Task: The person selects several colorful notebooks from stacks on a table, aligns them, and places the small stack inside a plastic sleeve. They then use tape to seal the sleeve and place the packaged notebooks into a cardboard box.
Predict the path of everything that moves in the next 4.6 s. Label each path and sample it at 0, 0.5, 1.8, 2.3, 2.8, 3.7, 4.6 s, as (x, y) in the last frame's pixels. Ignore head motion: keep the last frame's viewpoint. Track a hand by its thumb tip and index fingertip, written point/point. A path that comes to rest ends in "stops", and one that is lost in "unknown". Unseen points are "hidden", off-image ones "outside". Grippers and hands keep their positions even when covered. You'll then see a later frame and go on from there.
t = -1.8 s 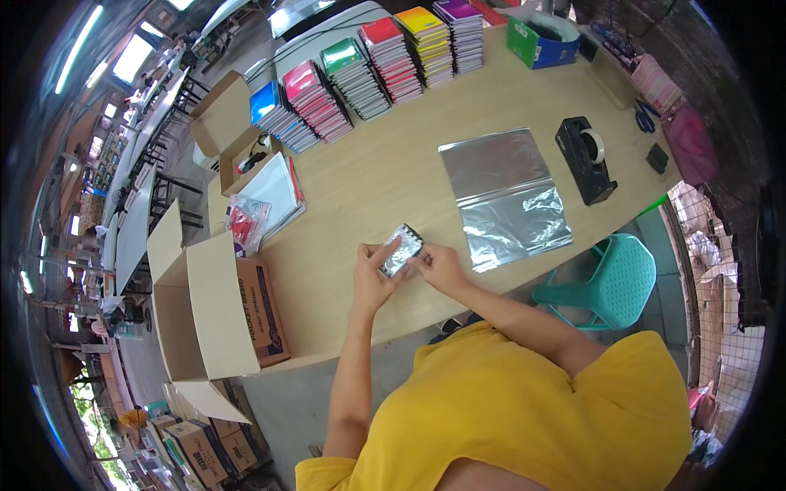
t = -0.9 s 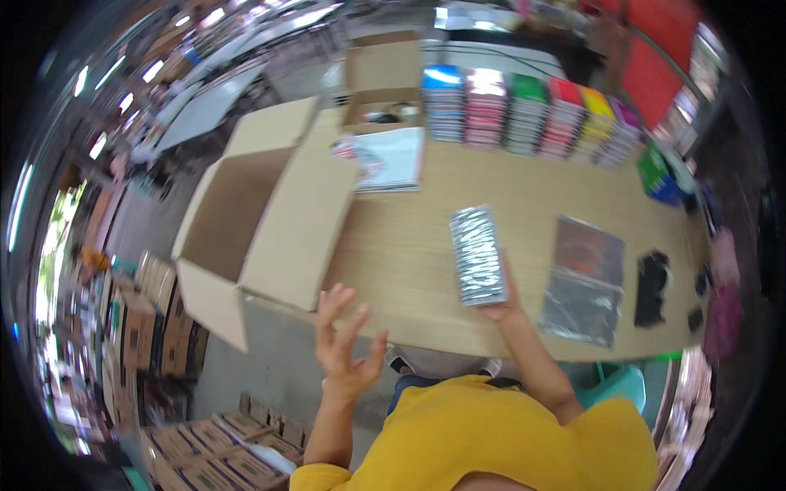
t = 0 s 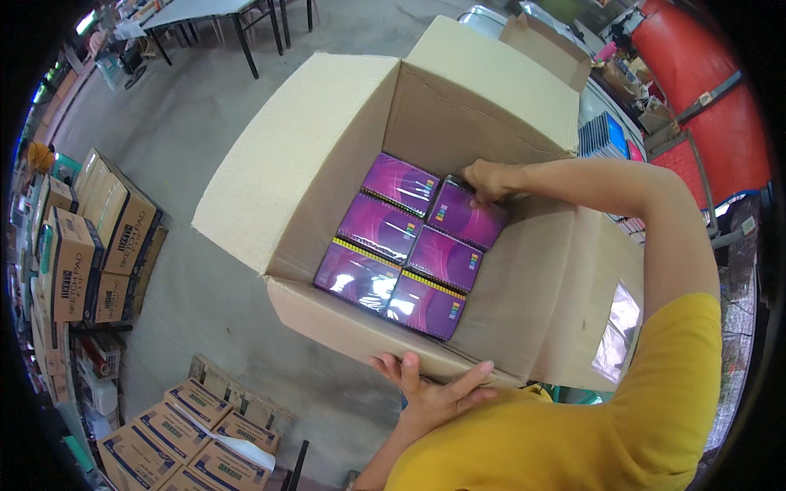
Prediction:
small stack of colorful spiral notebooks: (617, 136) (617, 136) (617, 136) (601, 124) (610, 124) (626, 158) (635, 184)
left hand: (494, 391)/(487, 365) (493, 391)/(488, 366) (585, 119)/(571, 110) (585, 125)/(575, 123) (610, 116)/(604, 117) (625, 145)/(626, 146) (637, 174)/(633, 173)
right hand: (474, 210)/(479, 197) (482, 217)/(443, 204) (657, 218)/(654, 206) (614, 126)/(617, 128) (630, 142)/(635, 147) (657, 175)/(659, 177) (668, 194)/(669, 187)

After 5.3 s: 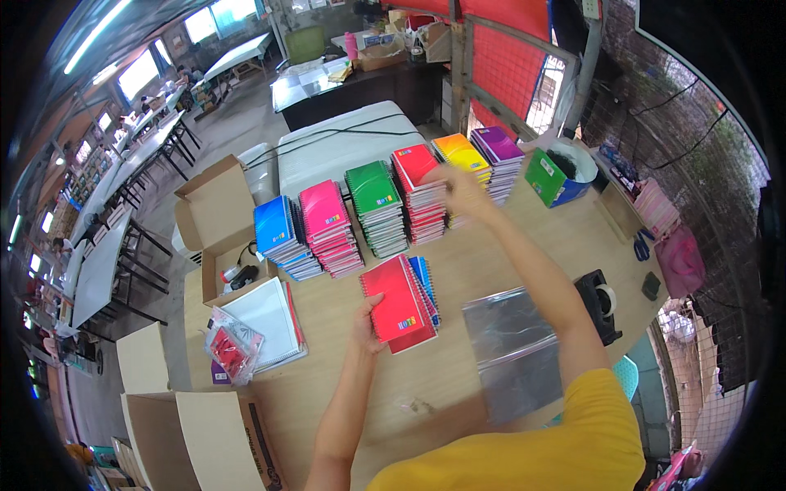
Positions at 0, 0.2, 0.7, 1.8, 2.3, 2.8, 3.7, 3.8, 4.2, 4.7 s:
small stack of colorful spiral notebooks: (398, 302) (397, 287) (387, 284) (421, 315) (423, 309) (471, 384) (545, 326) (540, 327) (532, 318) (523, 316)
left hand: (377, 294)/(393, 287) (378, 281)/(391, 274) (362, 278)/(375, 267) (400, 304)/(410, 297) (414, 302)/(419, 296) (442, 355)/(467, 346) (549, 356)/(518, 307) (545, 354)/(512, 309) (539, 338)/(502, 311) (524, 332)/(502, 310)
right hand: (443, 194)/(438, 183) (475, 155)/(482, 147) (426, 221)/(436, 215) (413, 272)/(408, 272) (520, 157)/(517, 147) (485, 341)/(472, 333) (538, 354)/(551, 297) (534, 352)/(543, 298) (537, 341)/(536, 297) (518, 329)/(526, 298)

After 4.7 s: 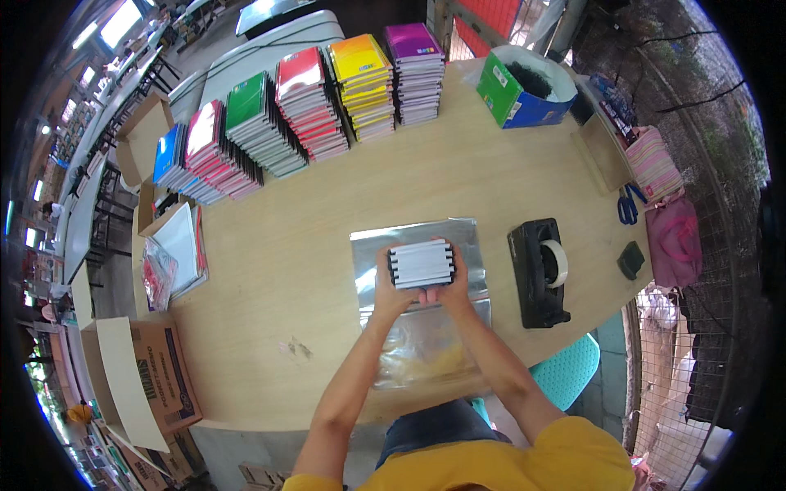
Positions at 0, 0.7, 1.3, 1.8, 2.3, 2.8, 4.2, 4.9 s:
small stack of colorful spiral notebooks: (421, 264) (421, 270) (428, 303) (423, 306) (420, 306) stops
left hand: (429, 283)/(401, 250) (426, 294)/(404, 255) (387, 338)/(349, 283) (387, 341)/(351, 284) (387, 339)/(358, 296) (403, 353)/(404, 350) (405, 362)/(411, 354) (453, 350)/(446, 315)
right hand: (417, 279)/(437, 239) (418, 282)/(435, 246) (416, 306)/(419, 267) (407, 313)/(414, 277) (407, 277)/(412, 243) (448, 376)/(452, 351) (456, 352)/(455, 345) (470, 268)/(478, 263)

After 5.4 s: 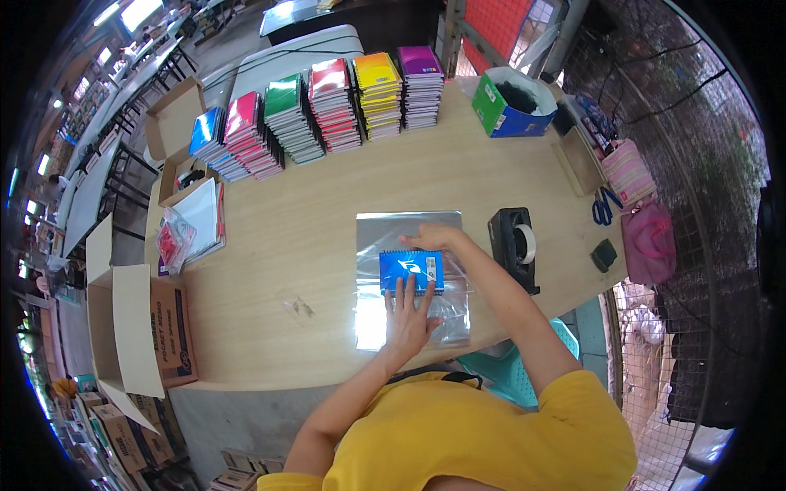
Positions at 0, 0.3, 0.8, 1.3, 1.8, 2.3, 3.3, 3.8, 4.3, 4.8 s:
left hand: (440, 319)/(432, 282) (441, 322)/(435, 285) (439, 324)/(433, 288) (439, 324)/(434, 287) (438, 324)/(434, 287) (437, 321)/(432, 284) (437, 310)/(433, 279) (431, 302)/(424, 278) (428, 293)/(414, 267) (424, 300)/(413, 270)
right hand: (398, 241)/(419, 251) (416, 221)/(426, 224) (421, 221)/(420, 217) (416, 226)/(419, 214) (422, 228)/(424, 222) (420, 226)/(416, 215) (418, 257)/(409, 250) (417, 267)/(411, 263) (415, 273)/(410, 269) (410, 286)/(409, 269)

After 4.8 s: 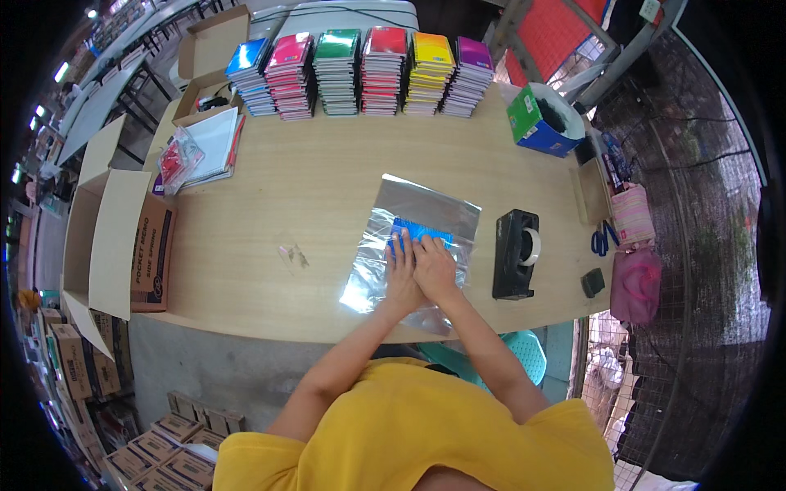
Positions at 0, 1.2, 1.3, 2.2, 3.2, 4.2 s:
small stack of colorful spiral notebooks: (420, 243) (421, 247) (417, 245) (419, 247) (422, 248) (420, 268)
clear plastic wrapping sheet: (416, 245) (418, 248) (415, 247) (416, 248) (421, 249) (419, 266)
left hand: (421, 277)/(418, 244) (404, 271)/(428, 250) (398, 273)/(424, 251) (401, 272)/(426, 252) (415, 276)/(413, 264) (392, 295)/(400, 267)
right hand: (412, 259)/(415, 242) (477, 268)/(489, 258) (531, 268)/(537, 269) (439, 253)/(450, 220) (419, 256)/(429, 215) (458, 285)/(445, 272)

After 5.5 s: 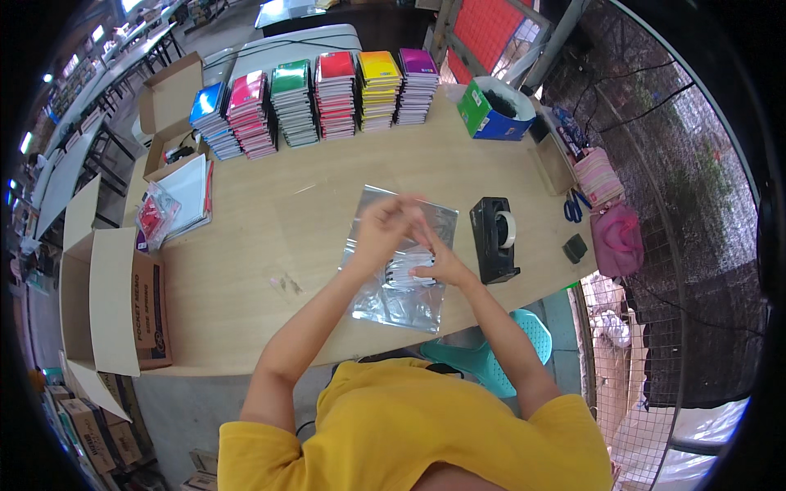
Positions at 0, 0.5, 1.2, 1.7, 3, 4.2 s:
left hand: (418, 242)/(418, 206) (410, 292)/(406, 276) (409, 274)/(389, 234) (404, 279)/(406, 268) (406, 279)/(405, 275) (396, 298)/(391, 261)
right hand: (410, 271)/(424, 211) (409, 273)/(417, 216) (411, 275)/(424, 228) (415, 278)/(412, 271) (424, 275)/(426, 284) (416, 307)/(429, 259)

